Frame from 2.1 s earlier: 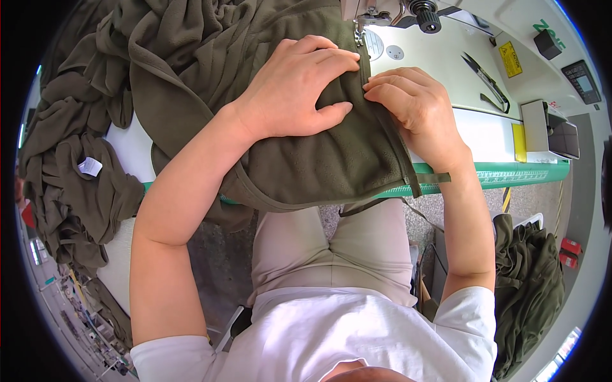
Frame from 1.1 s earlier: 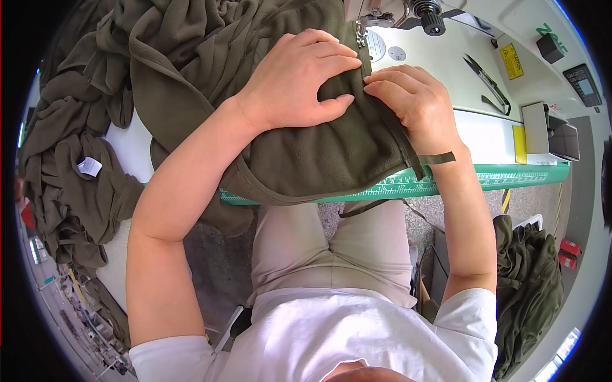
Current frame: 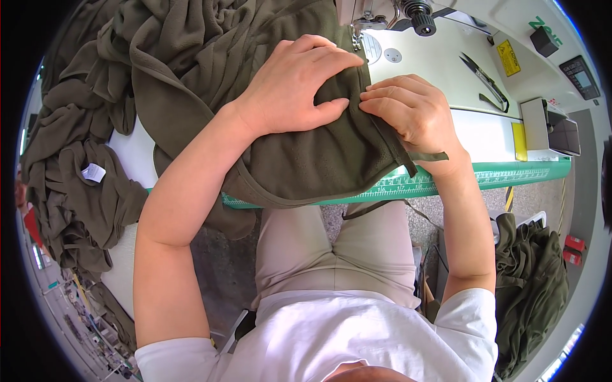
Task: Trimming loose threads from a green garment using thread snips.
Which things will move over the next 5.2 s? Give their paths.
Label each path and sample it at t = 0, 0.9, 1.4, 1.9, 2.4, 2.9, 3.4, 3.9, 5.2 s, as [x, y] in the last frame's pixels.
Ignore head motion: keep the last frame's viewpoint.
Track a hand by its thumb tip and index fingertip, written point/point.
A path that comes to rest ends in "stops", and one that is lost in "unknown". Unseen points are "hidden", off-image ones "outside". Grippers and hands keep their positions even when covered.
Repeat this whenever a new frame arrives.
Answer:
olive green fleece garment: [277, 119] [268, 106] [267, 99] [267, 90] [255, 90] [233, 178] [228, 204] [227, 210] [176, 228]
left hand: [340, 99]/[353, 72] [335, 82]/[351, 61] [331, 75]/[350, 59] [331, 62]/[344, 48] [327, 51]/[335, 32] [269, 198]/[286, 175] [273, 201]/[283, 183] [307, 160]/[280, 159] [231, 229]/[218, 200]
right hand: [380, 122]/[374, 105] [380, 106]/[370, 92] [384, 108]/[370, 91] [381, 101]/[367, 83] [381, 100]/[368, 82] [326, 253]/[317, 246] [306, 227]/[311, 229] [300, 241]/[312, 235] [293, 219]/[291, 205]

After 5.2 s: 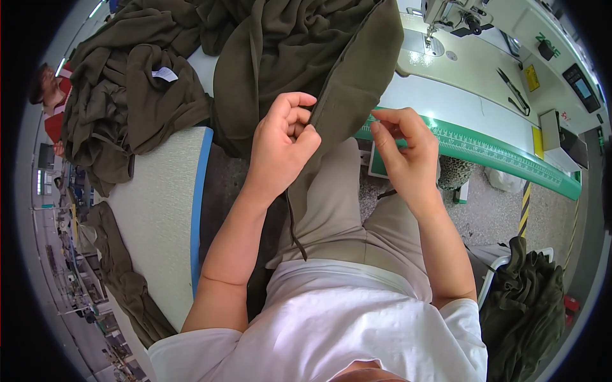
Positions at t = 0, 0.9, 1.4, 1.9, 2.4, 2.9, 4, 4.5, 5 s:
olive green fleece garment: [301, 76] [310, 81] [321, 78] [285, 55] outside outside outside outside hidden
olive green fleece garment: [124, 277] [124, 277] [124, 277] [124, 277] [124, 277] [124, 277] [140, 286] [118, 153] [180, 153]
left hand: [313, 131]/[311, 103] outside outside [173, 10]/[187, 3] unknown
right hand: [374, 129]/[376, 117] [351, 40]/[382, 15] [367, 36]/[381, 15] [381, 42]/[378, 24] [373, 39]/[366, 38] [362, 59]/[361, 56] [356, 58]/[354, 55] [376, 36]/[364, 34] [370, 60]/[372, 40]

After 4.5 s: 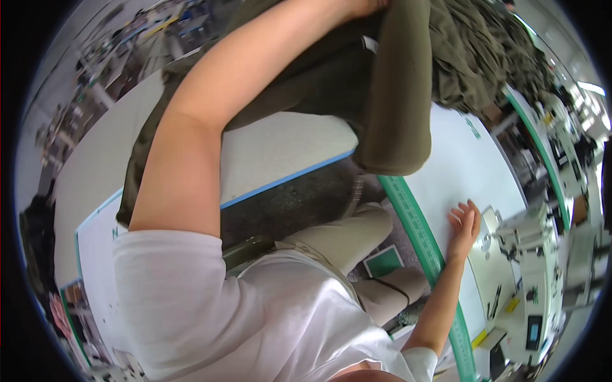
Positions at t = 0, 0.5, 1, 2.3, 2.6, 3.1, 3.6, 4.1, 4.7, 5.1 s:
olive green fleece garment: [311, 81] [333, 132] [349, 141] [380, 160] [379, 156] [376, 158] [378, 158] [379, 147] [382, 135] [380, 136]
left hand: outside [396, 107]/[398, 111] [361, 128]/[365, 120] [444, 199]/[436, 205] [442, 202]/[430, 205] [445, 206]/[431, 208] [447, 192]/[438, 198] [470, 152]/[462, 162] [488, 111]/[484, 117] [478, 114]/[477, 110]
right hand: [473, 211]/[469, 200] [458, 217]/[469, 208] [460, 214]/[464, 207] [439, 214]/[437, 209] [443, 213]/[446, 210] [428, 221]/[434, 222] [446, 202]/[441, 204] [421, 187]/[433, 185] [454, 156]/[452, 154] [453, 175]/[454, 166]

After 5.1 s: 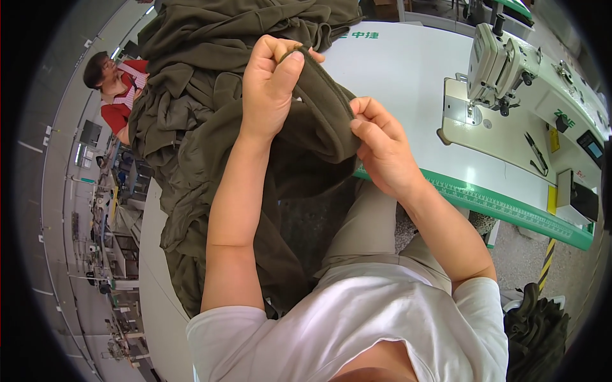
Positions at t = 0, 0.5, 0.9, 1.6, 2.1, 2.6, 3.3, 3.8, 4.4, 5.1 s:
olive green fleece garment: [244, 186] [251, 187] [252, 185] [258, 188] [244, 205] [238, 204] [222, 242] [195, 292] [167, 314] [205, 283]
left hand: [302, 54]/[299, 52] [323, 102]/[306, 90] [320, 95]/[302, 86] [288, 75]/[275, 70] [245, 113]/[229, 108] [241, 147]/[228, 141] [217, 202]/[212, 201] [192, 268]/[185, 266] [117, 304]/[106, 300] [170, 267]/[168, 262]
right hand: [351, 123]/[344, 115] [353, 131]/[344, 136] [330, 146]/[334, 144] [333, 161]/[331, 157] [327, 155]/[327, 151] [314, 178]/[308, 164] [281, 212]/[255, 216] [229, 226]/[215, 226] [147, 287]/[144, 286] [190, 276]/[187, 272]

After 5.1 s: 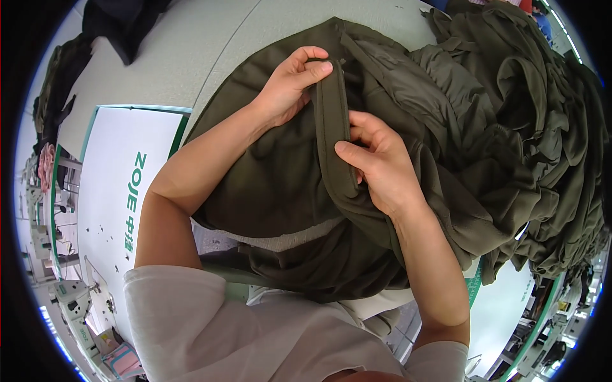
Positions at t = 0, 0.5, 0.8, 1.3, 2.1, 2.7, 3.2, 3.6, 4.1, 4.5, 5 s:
olive green fleece garment: [320, 162] [310, 158] [308, 156] [308, 155] [311, 156] [315, 152] [311, 155] [309, 155] [313, 155] stops
left hand: [328, 65]/[329, 53] [327, 91]/[337, 54] [329, 96]/[340, 55] [337, 98]/[343, 63] [339, 97]/[344, 65] [352, 138]/[342, 125] [349, 122]/[338, 124] [349, 110]/[346, 128] [348, 120]/[339, 133] [343, 121]/[340, 132] [350, 124]/[352, 112]
right hand: [341, 144]/[337, 122] [351, 114]/[345, 107] [343, 97]/[345, 107] [343, 120]/[341, 114] [344, 118]/[342, 117] [368, 114]/[362, 105] [359, 114]/[358, 107] [354, 117]/[356, 113] [358, 122]/[362, 107] [360, 123]/[363, 104] [366, 117]/[364, 104]

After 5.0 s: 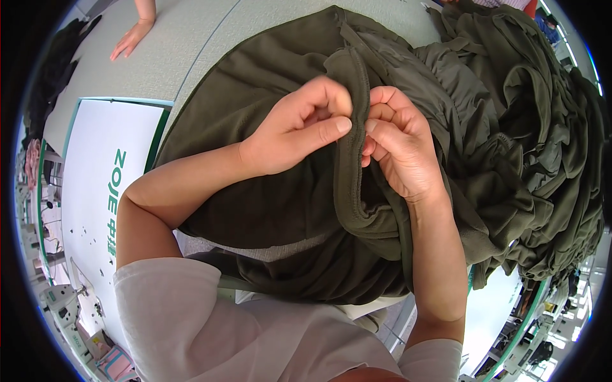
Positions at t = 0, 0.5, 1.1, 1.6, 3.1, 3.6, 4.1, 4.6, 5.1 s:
olive green fleece garment: [306, 162] [305, 160] [304, 159] [304, 160] [306, 174] stops
left hand: [347, 127]/[350, 113] [346, 127]/[352, 96] [346, 124]/[350, 101] [345, 115]/[348, 91] [337, 102]/[345, 99] [331, 85]/[342, 90] [339, 98]/[347, 102] [343, 106]/[349, 112] [341, 104]/[348, 110]
right hand: [366, 119]/[364, 104] [360, 121]/[357, 115] [358, 117]/[357, 118] [358, 133]/[351, 113] [350, 165]/[347, 143] [366, 185]/[368, 182] [350, 127]/[352, 136] [353, 138]/[355, 143] [351, 154]/[350, 152]

